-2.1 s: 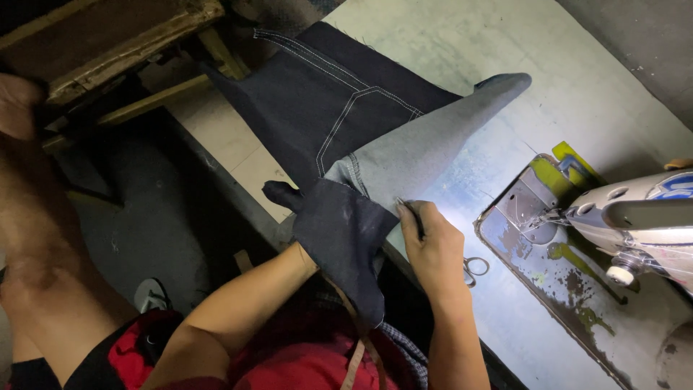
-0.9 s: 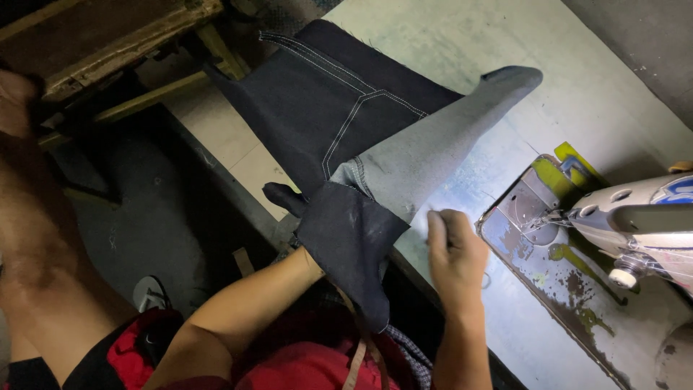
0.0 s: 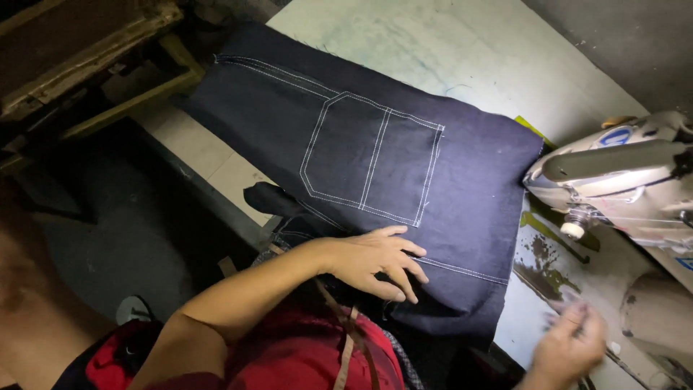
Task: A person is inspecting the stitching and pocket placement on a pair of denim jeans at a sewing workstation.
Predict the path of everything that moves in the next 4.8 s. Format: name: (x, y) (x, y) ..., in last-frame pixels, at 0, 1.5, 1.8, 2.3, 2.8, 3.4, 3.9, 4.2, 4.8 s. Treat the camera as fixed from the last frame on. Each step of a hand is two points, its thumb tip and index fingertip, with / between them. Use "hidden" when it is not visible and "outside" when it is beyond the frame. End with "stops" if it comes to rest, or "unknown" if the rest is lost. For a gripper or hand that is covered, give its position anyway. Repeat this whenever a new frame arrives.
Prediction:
dark denim jeans: (374, 173) (356, 120) (377, 137) (366, 142) (359, 141) (358, 143) (361, 145) (369, 142) (387, 139)
left hand: (401, 298)/(412, 305) (428, 81)/(440, 63) (422, 161)/(443, 144) (413, 235)/(418, 237) (418, 212)/(431, 204) (417, 209)/(435, 189) (419, 211)/(448, 193) (429, 221)/(454, 201) (470, 198)/(491, 180)
right hand: (583, 303)/(570, 296) (425, 251)/(417, 234) (459, 246)/(446, 235) (450, 173)/(486, 150) (474, 219)/(462, 204) (461, 217)/(458, 202) (470, 212)/(478, 202) (480, 227)/(484, 215) (522, 201)/(529, 204)

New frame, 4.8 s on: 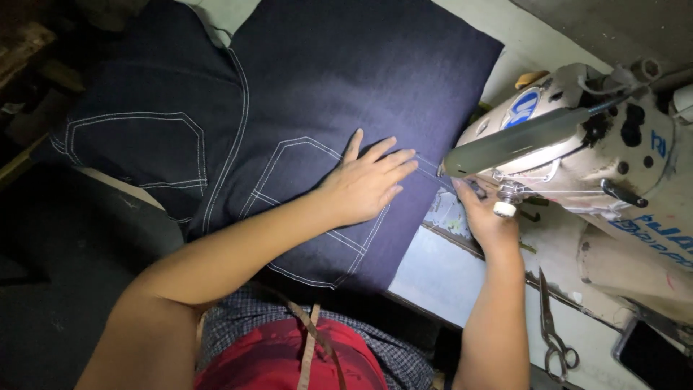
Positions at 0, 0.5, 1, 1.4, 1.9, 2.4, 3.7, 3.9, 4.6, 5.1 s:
dark denim jeans: (298, 141) (296, 139) (296, 139) (293, 140) (287, 146) (286, 143) (288, 129) (275, 138) (261, 152) (259, 174)
metal scissors: (548, 325) (548, 325) (548, 325) (548, 325) (548, 325) (548, 325) (544, 331) (539, 329) (423, 234) (414, 301)
left hand: (399, 188)/(418, 162) (400, 186)/(417, 163) (388, 172)/(409, 135) (382, 166)/(406, 128) (394, 204)/(413, 169) (393, 204)/(411, 168) (414, 154)/(428, 124) (409, 167)/(407, 115) (357, 156)/(361, 120) (331, 233)/(338, 193)
right hand: (453, 178)/(465, 177) (432, 162)/(451, 164) (454, 182)/(457, 194) (465, 197)/(463, 185) (458, 209)/(453, 194) (462, 204)/(454, 190) (525, 363)/(561, 367) (520, 357)/(554, 348) (447, 255)/(419, 270) (440, 324)/(403, 339)

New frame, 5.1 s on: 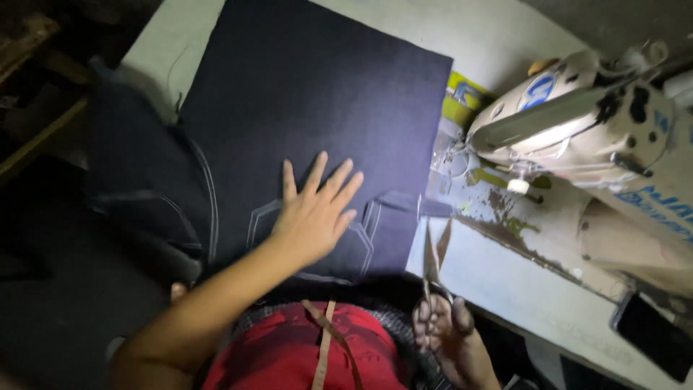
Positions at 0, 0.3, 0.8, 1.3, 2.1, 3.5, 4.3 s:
dark denim jeans: (287, 157) (322, 165) (322, 163) (290, 144) (269, 121) (371, 221) (341, 247)
metal scissors: (433, 276) (422, 270) (428, 279) (555, 271) (576, 268) (576, 268) hidden
small denim strip offcut: hidden hidden (477, 225) (477, 225) (504, 229) hidden hidden
left hand: (356, 213)/(361, 175) (358, 240)/(365, 201) (356, 241)/(365, 200) (297, 76)/(281, 39) (317, 149)/(335, 134) (342, 112)/(314, 42) (64, 103)/(54, 45)
right hand: (458, 296)/(422, 312) (428, 295)/(404, 312) (425, 309)/(419, 319) (531, 287)/(552, 304) (461, 245)/(459, 235) (530, 303)/(556, 301) (658, 382)/(684, 361)

